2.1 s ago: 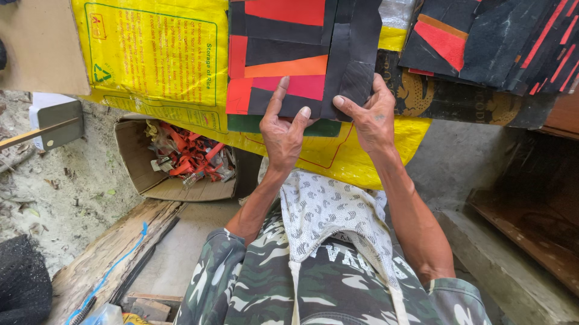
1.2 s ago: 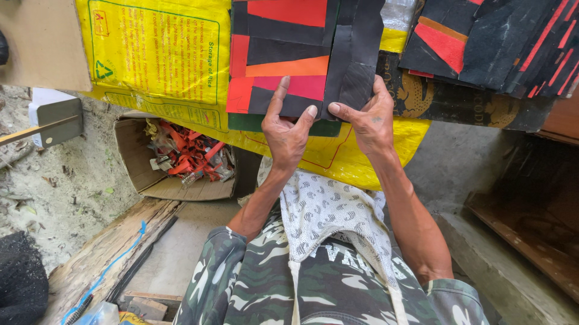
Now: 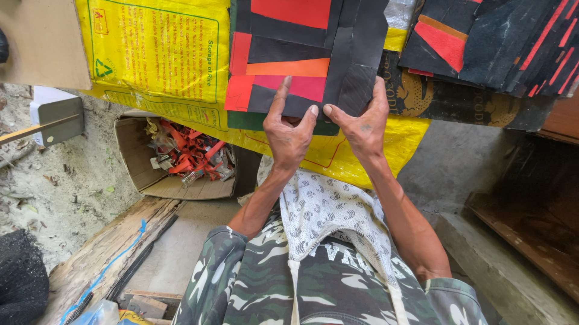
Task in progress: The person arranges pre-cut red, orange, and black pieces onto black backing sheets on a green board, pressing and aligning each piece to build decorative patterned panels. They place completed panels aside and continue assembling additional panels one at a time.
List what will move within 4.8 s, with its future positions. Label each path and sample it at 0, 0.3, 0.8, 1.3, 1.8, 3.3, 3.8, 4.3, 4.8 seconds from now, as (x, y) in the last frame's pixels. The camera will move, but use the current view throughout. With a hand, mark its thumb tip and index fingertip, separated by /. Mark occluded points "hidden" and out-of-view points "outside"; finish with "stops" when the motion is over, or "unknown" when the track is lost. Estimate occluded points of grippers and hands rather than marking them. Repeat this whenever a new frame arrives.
black patchwork panel with red, orange, magenta and brown stripes: (284, 51) (284, 47) (284, 49) (280, 50) (281, 49) (302, 44) stops
wide black pieced strip: (356, 52) (357, 51) (360, 54) (357, 55) (358, 56) (381, 52) (376, 58) stops
left hand: (314, 108)/(289, 76) (312, 108)/(285, 73) (315, 108)/(287, 73) (306, 104)/(284, 74) (307, 104)/(289, 76) (332, 81)/(328, 54) (339, 89)/(335, 59) (336, 81)/(336, 55) (344, 56)/(330, 55)
right hand: (325, 106)/(349, 78) (324, 111)/(348, 79) (327, 110)/(359, 77) (338, 92)/(349, 64) (336, 94)/(350, 65) (356, 90)/(372, 66) (359, 85)/(381, 52) (356, 78)/(379, 49) (361, 70)/(383, 45)

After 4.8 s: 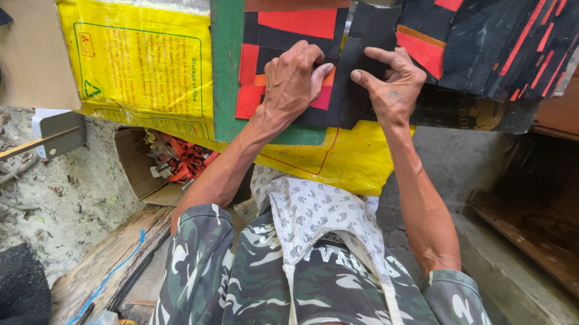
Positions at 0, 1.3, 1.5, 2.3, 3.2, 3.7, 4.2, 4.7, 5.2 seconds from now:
black patchwork panel with red, orange, magenta and brown stripes: (289, 56) (288, 56) (290, 61) (289, 67) (286, 65) (290, 69) (297, 69) (300, 69) (305, 70)
wide black pieced strip: (362, 65) (361, 64) (362, 61) (361, 66) (362, 65) (364, 67) (367, 72) (369, 71) (373, 70)
left hand: (331, 64)/(316, 63) (330, 68)/(317, 61) (336, 37)/outside (325, 58)/(324, 25) (327, 57)/(330, 12) (330, 60)/(334, 22) (338, 54)/(353, 28) (343, 48)/(365, 16) (345, 44)/(370, 10)
right hand: (349, 76)/(369, 51) (346, 77)/(368, 42) (354, 68)/(370, 40) (347, 72)/(376, 44) (347, 66)/(375, 42) (350, 69)/(370, 31) (354, 54)/(376, 28) (362, 44)/(376, 21) (363, 42)/(379, 11)

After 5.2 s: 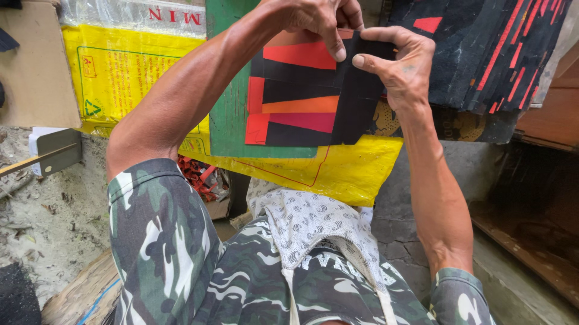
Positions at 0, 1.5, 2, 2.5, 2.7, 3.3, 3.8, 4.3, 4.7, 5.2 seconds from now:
black patchwork panel with red, orange, magenta and brown stripes: (298, 87) (296, 84) (298, 84) (298, 85) (299, 84) (298, 85) (299, 85) (298, 86) (297, 86) (266, 65)
wide black pieced strip: (362, 87) (362, 87) (362, 86) (362, 87) (362, 87) (362, 88) (363, 87) (362, 90) (361, 91) (333, 66)
left hand: (335, 63)/(357, 32) (345, 38)/(360, 24) (345, 36)/(361, 20) (343, 38)/(361, 22) (352, 38)/(367, 21) (346, 43)/(361, 21) (353, 43)/(363, 16) (344, 58)/(359, 29) (342, 65)/(363, 27) (293, 55)/(302, 18)
right hand: (351, 61)/(365, 33) (358, 48)/(385, 8) (361, 42)/(378, 12) (360, 42)/(376, 12) (359, 41)/(378, 11) (356, 49)/(373, 12) (359, 53)/(381, 3) (350, 63)/(373, 10) (350, 75)/(369, 18) (327, 50)/outside

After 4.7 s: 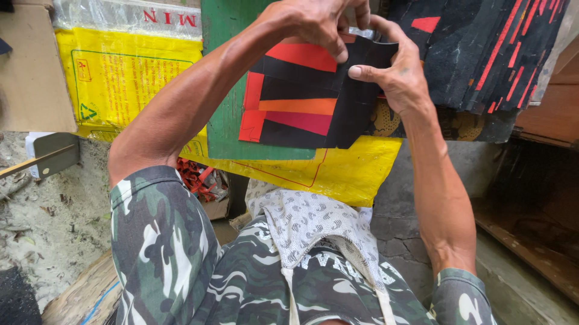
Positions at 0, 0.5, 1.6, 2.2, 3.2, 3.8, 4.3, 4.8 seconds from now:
black patchwork panel with red, orange, magenta and brown stripes: (295, 87) (263, 65) (265, 69) (266, 68) (265, 66) (268, 69) stops
wide black pieced strip: (359, 90) (330, 65) (339, 66) stops
left hand: (339, 65)/(360, 26) (290, 54)/(298, 17) (305, 102)/(305, 67) (304, 101)/(308, 64) (308, 113)/(309, 51) (251, 92)/(229, 71) (257, 99)/(255, 79) (258, 93)/(255, 74)
right hand: (348, 76)/(366, 17) (324, 50)/outside (322, 81)/(368, 22) (322, 90)/(363, 42) (311, 107)/(373, 50) (319, 94)/(321, 60) (317, 97)/(335, 71) (317, 87)/(320, 56)

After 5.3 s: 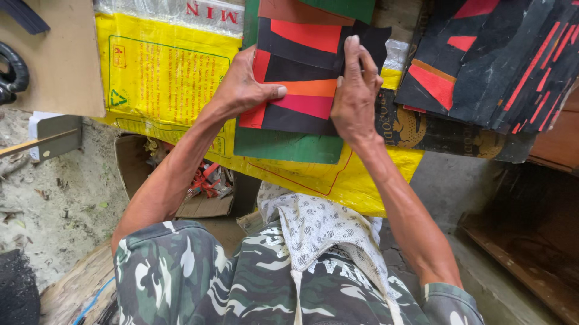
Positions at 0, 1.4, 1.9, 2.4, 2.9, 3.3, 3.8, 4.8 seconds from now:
black patchwork panel with red, orange, magenta and brown stripes: (299, 70) (301, 65) (134, 55) (152, 66) stops
wide black pieced strip: (365, 76) (364, 71) outside (163, 9) stops
black patchwork panel with red wedges and a thin orange stripe: (443, 54) (443, 54) (443, 54) (443, 54) (443, 54) (439, 53) (489, 28) (313, 66)
long black pieced strip: (483, 70) (483, 70) (483, 70) (483, 70) (483, 70) (483, 70) (483, 70) (480, 84)
left hand: (283, 89)/(285, 54) (282, 70)/(264, 32) (156, 94)/(116, 77) (303, 108)/(296, 85) (434, 110)/(457, 84) (439, 113)/(452, 90) (458, 45)/(478, 25) (288, 125)/(298, 102)
right hand: (344, 86)/(355, 41) (331, 108)/(309, 77) (451, 96)/(464, 97) (479, 139)/(509, 117) (470, 140)/(509, 115) (464, 122)/(530, 100) (466, 87)/(539, 52) (344, 112)/(355, 55)

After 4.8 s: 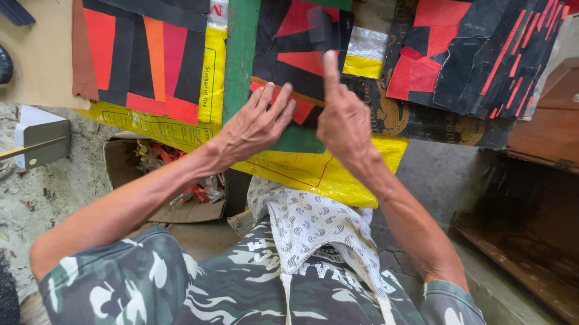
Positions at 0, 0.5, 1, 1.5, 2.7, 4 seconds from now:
black patchwork panel with red wedges and a thin orange stripe: (299, 61) (295, 65) (294, 90) (294, 88) (260, 69) (273, 84)
long black pieced strip: (457, 70) (454, 77) (389, 104) (360, 122) (355, 73) (341, 88)
left hand: (277, 121)/(286, 98) (266, 99)/(268, 94) (275, 39)/(282, 2) (274, 132)/(236, 108) (290, 118)/(266, 93) (294, 138)/(287, 116)
right hand: (331, 107)/(339, 49) (425, 126)/(462, 80) (373, 138)/(388, 103) (354, 143)/(358, 121) (340, 111)/(351, 75) (330, 132)/(345, 102)

